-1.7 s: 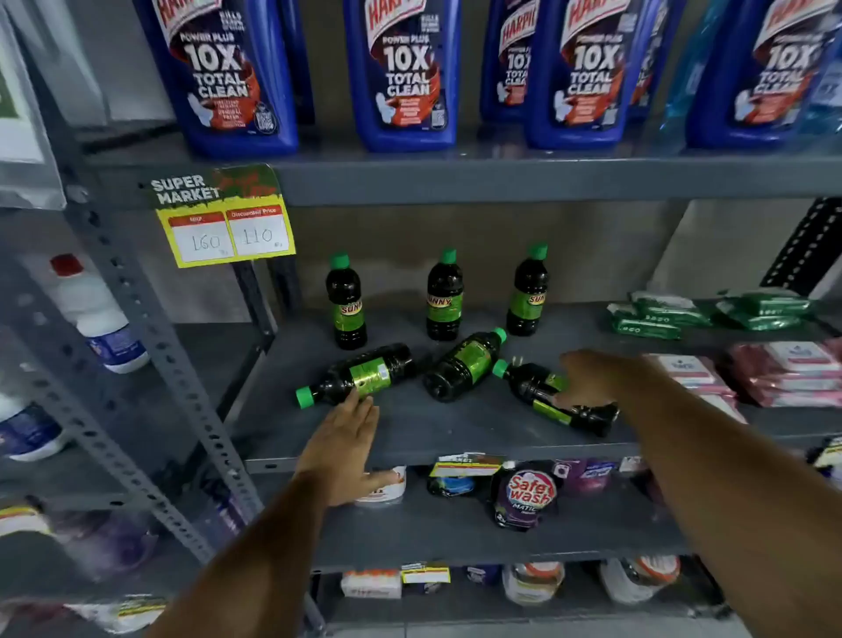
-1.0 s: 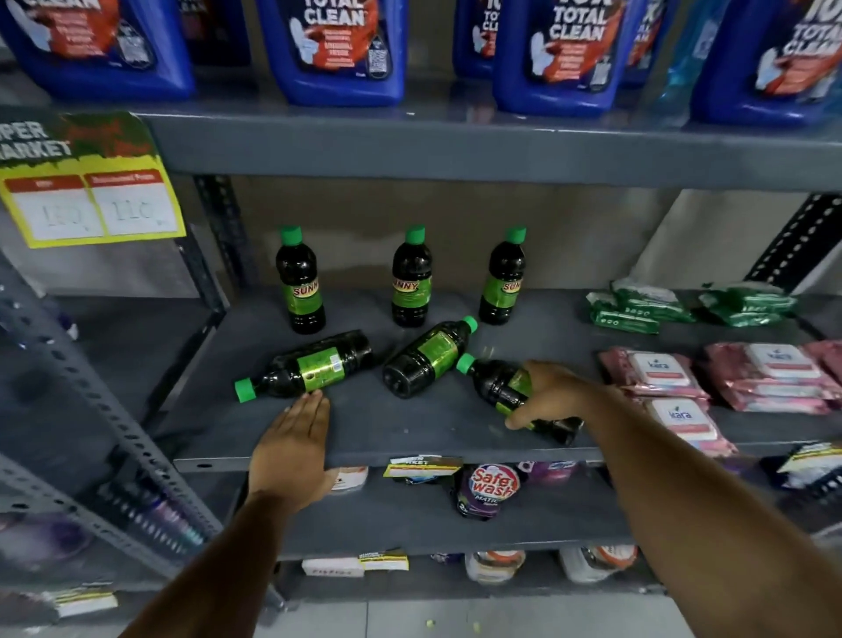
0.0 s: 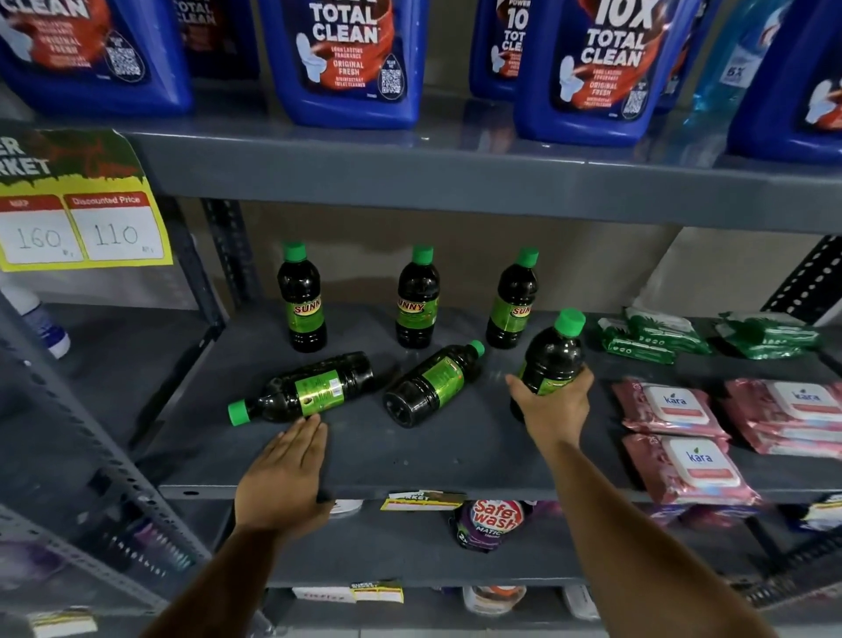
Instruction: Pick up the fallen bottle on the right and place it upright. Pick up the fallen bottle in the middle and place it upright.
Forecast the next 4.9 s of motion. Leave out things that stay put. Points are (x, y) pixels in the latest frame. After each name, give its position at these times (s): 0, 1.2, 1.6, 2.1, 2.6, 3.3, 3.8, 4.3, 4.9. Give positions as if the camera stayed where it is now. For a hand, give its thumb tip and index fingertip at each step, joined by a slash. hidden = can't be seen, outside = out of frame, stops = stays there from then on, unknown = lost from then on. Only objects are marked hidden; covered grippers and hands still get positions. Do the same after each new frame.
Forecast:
dark bottle with green cap: (550, 367) (548, 371) (548, 371) (548, 371) (548, 371) (548, 371) (540, 363) (532, 359) (534, 360)
dark bottle with green cap: (433, 384) (431, 381) (433, 354) (435, 359) stops
left hand: (321, 504)/(315, 434) (312, 526)/(317, 450) (316, 510)/(318, 445) (316, 506)/(315, 442) (248, 493)/(219, 452) (263, 494)/(221, 445) (268, 492)/(222, 450) (268, 491)/(224, 430) (268, 493)/(224, 431)
right hand: (510, 380)/(568, 365) (405, 368)/(435, 373) (412, 383)/(449, 330) (420, 393)/(451, 332) (419, 393)/(450, 348) (500, 407)/(558, 412) (509, 403)/(544, 385) (510, 407)/(543, 382) (502, 409)/(535, 384)

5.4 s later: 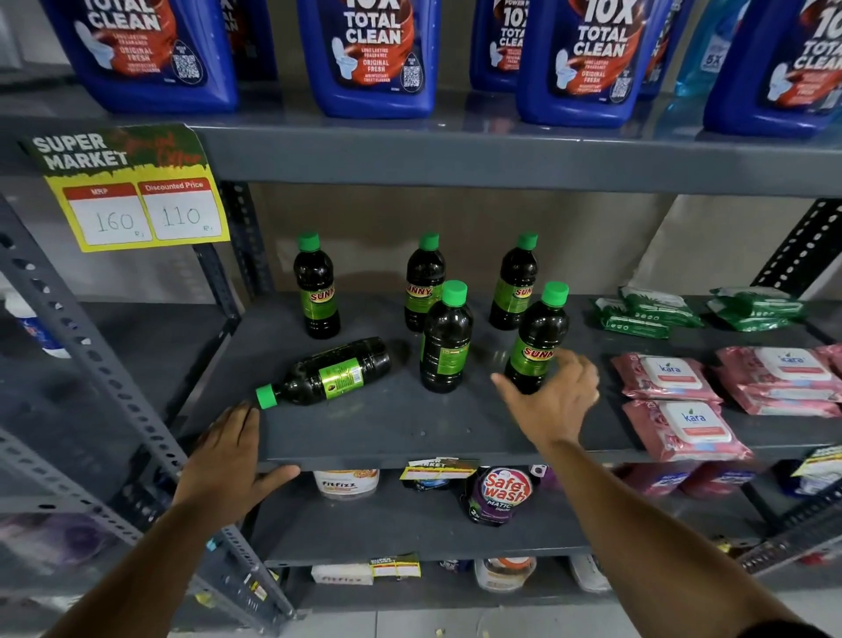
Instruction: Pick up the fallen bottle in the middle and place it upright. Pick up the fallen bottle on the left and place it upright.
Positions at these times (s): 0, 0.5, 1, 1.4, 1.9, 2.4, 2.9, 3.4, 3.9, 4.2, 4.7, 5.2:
dark bottle with green cap: (328, 374) (328, 374) (328, 374) (328, 374) (328, 374) (327, 373) (316, 334) (309, 333) (309, 335) (308, 340) (296, 384) (288, 383)
left hand: (296, 465)/(249, 424) (295, 462)/(252, 404) (297, 462)/(252, 404) (296, 463)/(252, 403) (295, 463)/(252, 401) (299, 465)/(250, 399) (298, 465)/(249, 397) (296, 463)/(248, 397) (295, 467)/(249, 396) (277, 471)/(251, 394) stops
right hand: (493, 381)/(553, 357) (427, 368)/(463, 338) (424, 380)/(458, 345) (409, 376)/(457, 343) (360, 399)/(383, 360) (344, 387)/(324, 340) (299, 366)/(328, 341) (291, 380)/(331, 337) (296, 386)/(325, 354) (300, 393)/(324, 355) (287, 437)/(312, 394) (409, 365)/(477, 343)

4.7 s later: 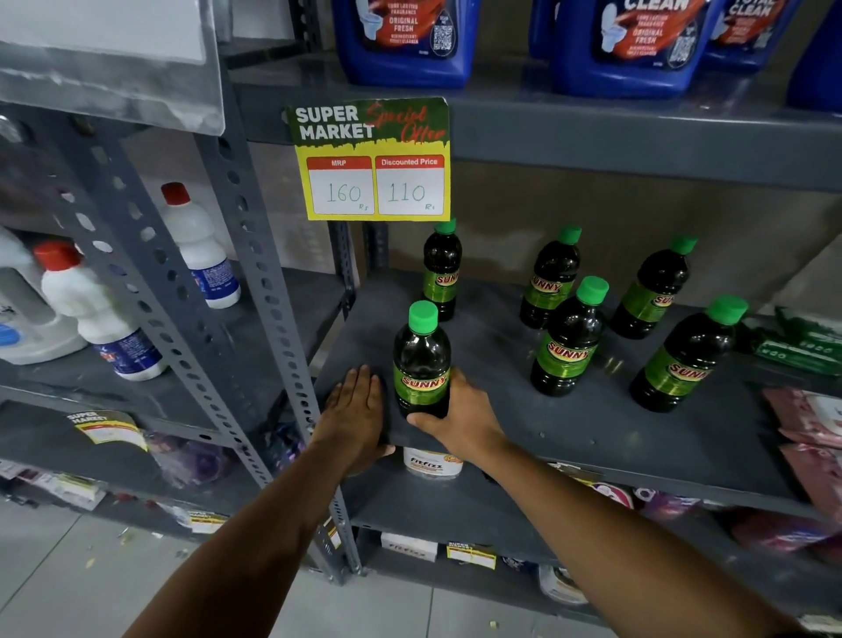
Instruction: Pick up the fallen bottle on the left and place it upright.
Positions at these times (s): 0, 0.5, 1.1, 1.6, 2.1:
dark bottle with green cap: (568, 338) (568, 338) (563, 354) (560, 382) (555, 384)
right hand: (410, 414)/(433, 376) (536, 363)/(613, 350) (535, 393)/(573, 363) (532, 429)/(570, 385) (639, 369)/(702, 359)

